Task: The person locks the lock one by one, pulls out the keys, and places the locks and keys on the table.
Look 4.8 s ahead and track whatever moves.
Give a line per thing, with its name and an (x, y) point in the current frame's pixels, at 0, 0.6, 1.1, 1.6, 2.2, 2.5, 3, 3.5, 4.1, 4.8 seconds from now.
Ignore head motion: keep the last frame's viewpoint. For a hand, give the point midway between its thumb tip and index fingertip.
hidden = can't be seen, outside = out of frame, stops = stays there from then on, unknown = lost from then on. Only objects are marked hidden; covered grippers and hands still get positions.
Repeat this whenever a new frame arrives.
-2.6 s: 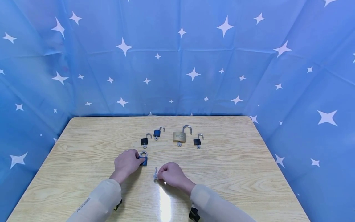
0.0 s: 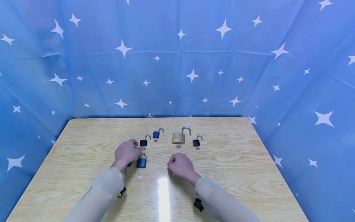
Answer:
small black padlock: (144, 142) (144, 141) (144, 141) (144, 141) (150, 141) (159, 147) (167, 153) (169, 156) (172, 157) (174, 158)
small silver key: (144, 148) hidden hidden hidden (150, 148) (159, 155) (168, 161) (170, 164) (172, 165) (174, 166)
left hand: (143, 147) (146, 144) (147, 143) (148, 146) (153, 143) (163, 148) (172, 154) (174, 157) (177, 158) (179, 160)
right hand: (174, 166) (188, 160) (193, 160) (194, 161) (192, 159) (189, 156) (184, 149) (182, 148) (178, 147) (177, 148)

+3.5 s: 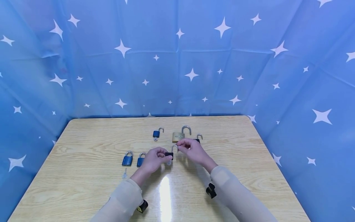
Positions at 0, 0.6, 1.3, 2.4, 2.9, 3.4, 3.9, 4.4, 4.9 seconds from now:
small black padlock: (169, 155) (172, 156) (174, 157) (174, 158) (174, 158) (176, 160) (174, 159) (170, 156) (169, 155)
small silver key: (170, 163) (172, 164) (174, 165) (174, 165) (173, 165) (176, 167) (174, 166) (170, 164) (169, 162)
left hand: (174, 156) (177, 158) (179, 159) (179, 158) (179, 158) (181, 159) (179, 160) (175, 156) (174, 155)
right hand: (182, 147) (177, 147) (176, 147) (177, 149) (177, 150) (179, 153) (177, 151) (180, 156) (175, 164)

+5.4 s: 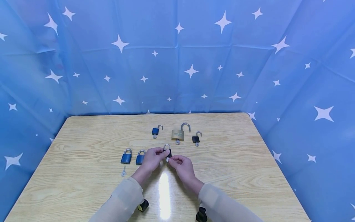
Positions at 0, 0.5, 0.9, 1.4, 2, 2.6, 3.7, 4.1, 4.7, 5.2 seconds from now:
small black padlock: (168, 152) (168, 152) (168, 151) (169, 151) (170, 151) (169, 152) (164, 149) (160, 153) (157, 159) (156, 159)
small silver key: (168, 160) (168, 160) (168, 158) (169, 158) (170, 159) (169, 159) (168, 162) (166, 165) stops
left hand: (173, 152) (173, 152) (174, 151) (174, 152) (174, 152) (174, 151) (169, 148) (164, 153) (161, 159) (159, 159)
right hand: (173, 160) (173, 160) (174, 158) (175, 159) (176, 160) (174, 159) (173, 164) (171, 169) stops

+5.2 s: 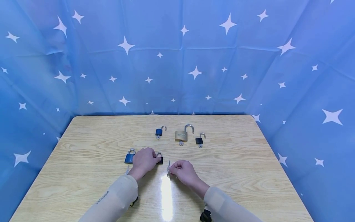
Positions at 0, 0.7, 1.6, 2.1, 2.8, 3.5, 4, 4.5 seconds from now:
small silver key: (169, 168) (163, 171) (158, 172) (158, 172) stops
left hand: (162, 160) (154, 150) (150, 150) (150, 151) (152, 150) (159, 142) (162, 137) (163, 137)
right hand: (174, 170) (169, 174) (167, 175) (168, 174) (172, 172) (197, 158) stops

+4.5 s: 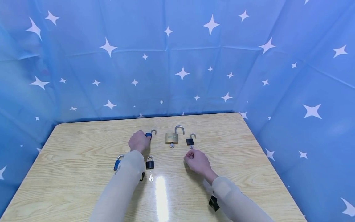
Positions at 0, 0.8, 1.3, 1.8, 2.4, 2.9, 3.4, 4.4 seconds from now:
small blue padlock: (149, 135) (148, 138) (152, 138) (159, 144) (167, 154) (167, 156) stops
small silver key: hidden (148, 145) (152, 145) (160, 152) (167, 162) (168, 164) stops
left hand: (152, 140) (151, 142) (155, 141) (163, 147) (171, 156) (172, 158) stops
right hand: (190, 158) (188, 159) (187, 159) (184, 157) (182, 148) (180, 147) (173, 148) (170, 148)

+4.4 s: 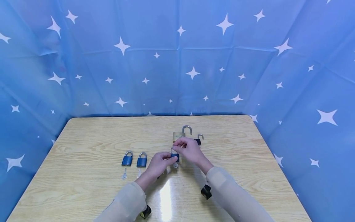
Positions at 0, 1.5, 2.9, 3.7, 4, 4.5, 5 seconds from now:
right hand: (177, 147) (180, 148) (178, 162) stops

